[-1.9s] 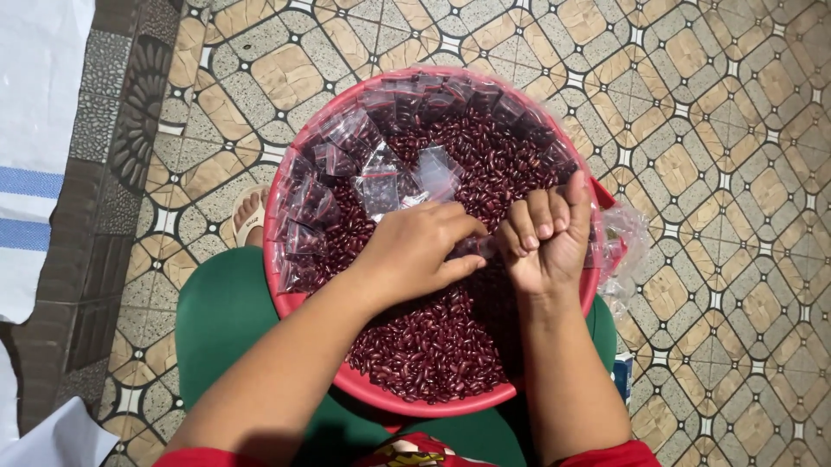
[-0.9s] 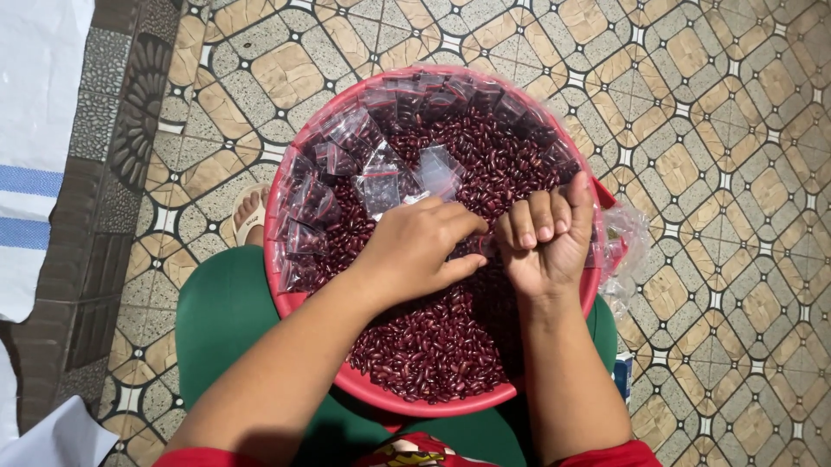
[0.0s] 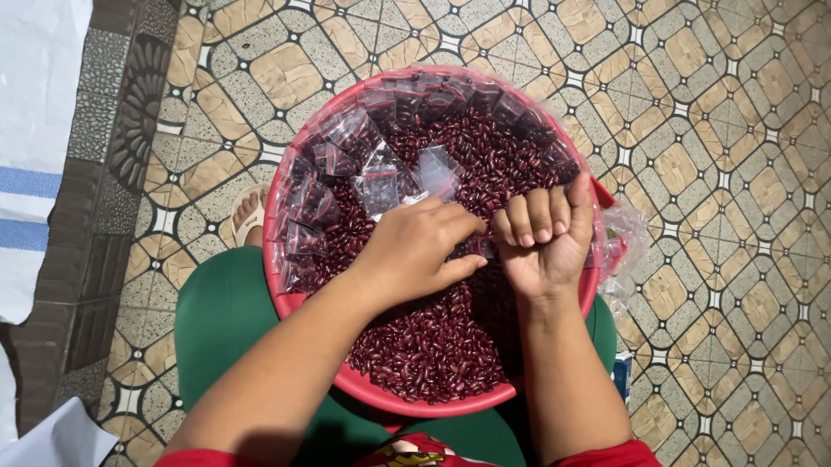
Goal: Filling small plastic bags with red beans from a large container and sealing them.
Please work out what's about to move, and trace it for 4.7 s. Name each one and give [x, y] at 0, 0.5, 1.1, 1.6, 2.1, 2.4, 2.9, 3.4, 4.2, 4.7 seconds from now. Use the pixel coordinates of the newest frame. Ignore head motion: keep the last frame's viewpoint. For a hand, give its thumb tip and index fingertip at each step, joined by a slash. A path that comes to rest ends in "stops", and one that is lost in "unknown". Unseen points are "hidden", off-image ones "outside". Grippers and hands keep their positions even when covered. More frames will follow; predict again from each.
small clear zip bag: [476, 246] [470, 229] [470, 210] [477, 228] [480, 220] [488, 220] [480, 203] [470, 212] [496, 203] hidden
left hand: [478, 259]/[475, 228] [472, 243]/[467, 215] [457, 197]/[477, 203] [478, 216]/[492, 222] [473, 204]/[483, 215] [481, 209]/[498, 215] [485, 224]/[488, 196] [466, 205]/[479, 222] [473, 197]/[479, 188] [394, 137]/[413, 130]
right hand: [593, 179]/[568, 234] [591, 181]/[564, 234] [527, 225]/[511, 247] [485, 224]/[481, 216] [480, 218]/[478, 213] [501, 211]/[493, 214] [490, 212]/[481, 209] [471, 216]/[473, 212] [511, 196]/[515, 195] [521, 114]/[520, 121]

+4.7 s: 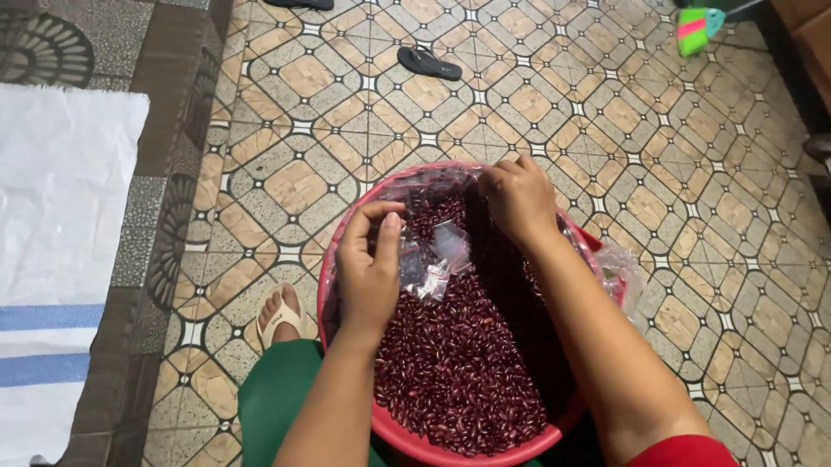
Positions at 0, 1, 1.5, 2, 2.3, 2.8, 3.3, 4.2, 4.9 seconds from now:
small clear zip bag: hidden [448, 236] [458, 263] [480, 278] [466, 273] [470, 279] [471, 292] [468, 290] [463, 292]
left hand: [394, 216]/[406, 209] [415, 224]/[425, 220] [463, 269]/[466, 247] [493, 309]/[491, 255] [485, 293]/[479, 262] [487, 290]/[483, 264] [484, 306]/[480, 284] [477, 307]/[476, 290] [473, 310]/[470, 289]
right hand: [484, 181]/[485, 187] [469, 253]/[467, 244] [469, 267]/[471, 254] [479, 286]/[467, 287] [468, 295]/[459, 296] [473, 292]/[465, 299] [491, 301]/[480, 291] [491, 299]/[486, 300] [482, 300]/[481, 301]

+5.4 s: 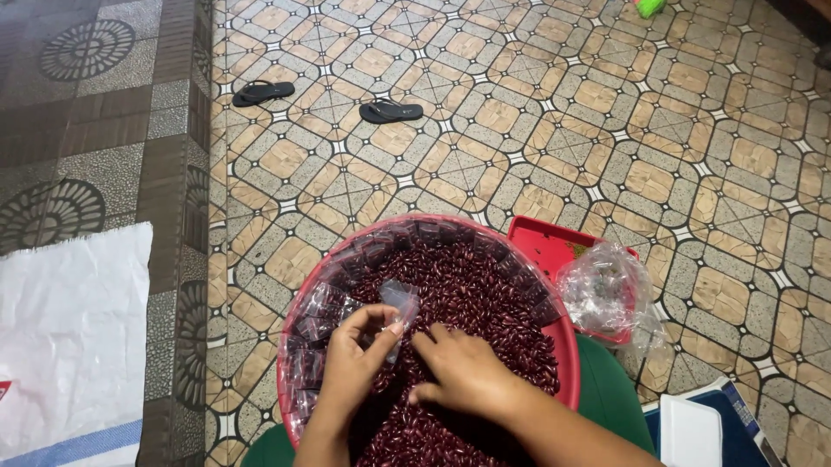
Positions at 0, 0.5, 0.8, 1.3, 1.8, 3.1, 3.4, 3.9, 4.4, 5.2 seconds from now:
small clear zip bag: [400, 318] [397, 312] [395, 314] [383, 310] [425, 340] [429, 342] [430, 341] [409, 333] [400, 337] [403, 336]
left hand: [399, 331]/[401, 317] [400, 326]/[398, 311] [394, 321]/[391, 305] [406, 317]/[392, 300] [433, 355]/[425, 330] [438, 353]/[428, 326] [437, 354]/[429, 324] [414, 348]/[412, 317] [405, 349]/[414, 331] [401, 334]/[412, 326]
right hand: [412, 399]/[425, 343] [432, 401]/[423, 403] [415, 379]/[433, 383] [443, 291]/[455, 315] [483, 252]/[489, 291] [482, 255]/[490, 298] [478, 256]/[489, 300] [477, 264]/[483, 307] [405, 347]/[402, 326] [394, 346]/[399, 330]

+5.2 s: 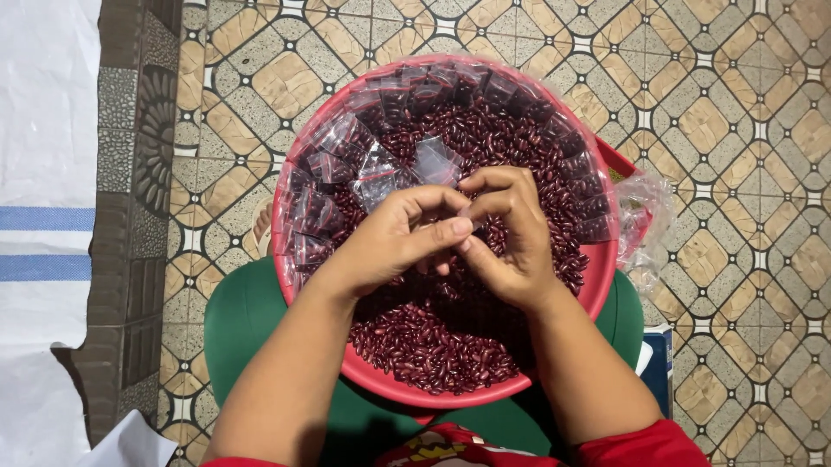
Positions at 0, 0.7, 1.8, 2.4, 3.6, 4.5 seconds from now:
small clear zip bag: [464, 228] [467, 227] [469, 209] [557, 158] hidden hidden
left hand: [464, 226]/[472, 219] [463, 220]/[471, 220] [462, 212]/[467, 195] [456, 216]/[460, 195] [413, 169]/[420, 167] [464, 236]/[464, 205]
right hand: [455, 237]/[461, 219] [455, 232]/[461, 219] [484, 199]/[475, 207] [575, 146]/[578, 149] [506, 133]/[514, 133] [467, 230]/[483, 189]

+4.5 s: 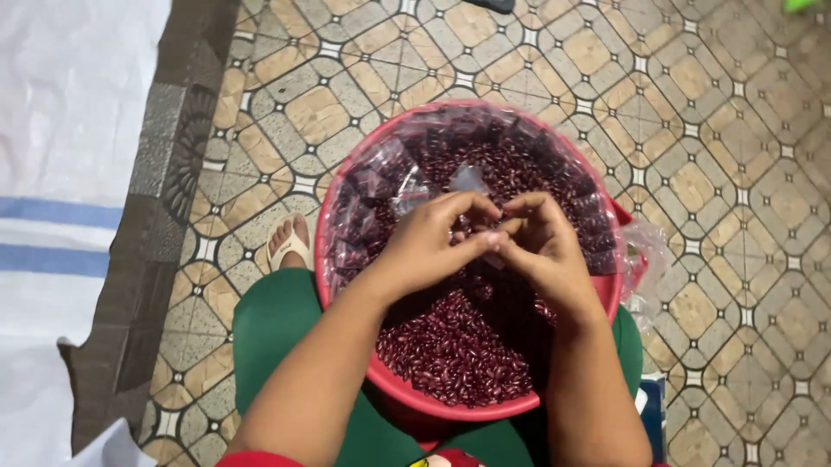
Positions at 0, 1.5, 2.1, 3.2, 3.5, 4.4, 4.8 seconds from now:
small clear zip bag: [491, 244] [482, 239] [480, 243] [479, 236] [479, 241] [467, 210] [480, 230]
left hand: [492, 243]/[493, 218] [496, 254]/[493, 227] [485, 258]/[491, 228] [485, 250]/[489, 223] [485, 257]/[488, 228] [479, 221]/[464, 198] [489, 243]/[484, 216]
right hand: [490, 244]/[506, 209] [495, 240]/[492, 240] [492, 244]/[491, 249] [494, 237]/[491, 240] [492, 242]/[491, 246] [456, 313]/[460, 309] [543, 211]/[538, 234]

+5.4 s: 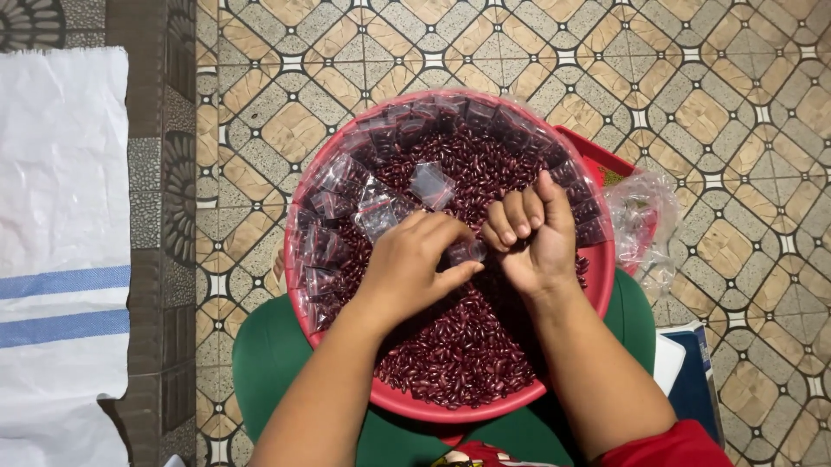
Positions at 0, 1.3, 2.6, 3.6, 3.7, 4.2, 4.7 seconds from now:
small clear zip bag: [465, 253] [471, 253] [457, 241] [448, 234] stops
left hand: [473, 265]/[467, 240] [473, 268]/[468, 238] [460, 238]/[465, 237] [445, 219]/[459, 233] [450, 219]/[461, 232] [437, 209]/[460, 228] [442, 212]/[461, 232]
right hand: [549, 175]/[542, 227] [542, 181]/[540, 235] [452, 245]/[459, 239] [449, 226]/[449, 221] [450, 228]/[448, 227] [445, 227]/[449, 223] [453, 228]/[450, 231]

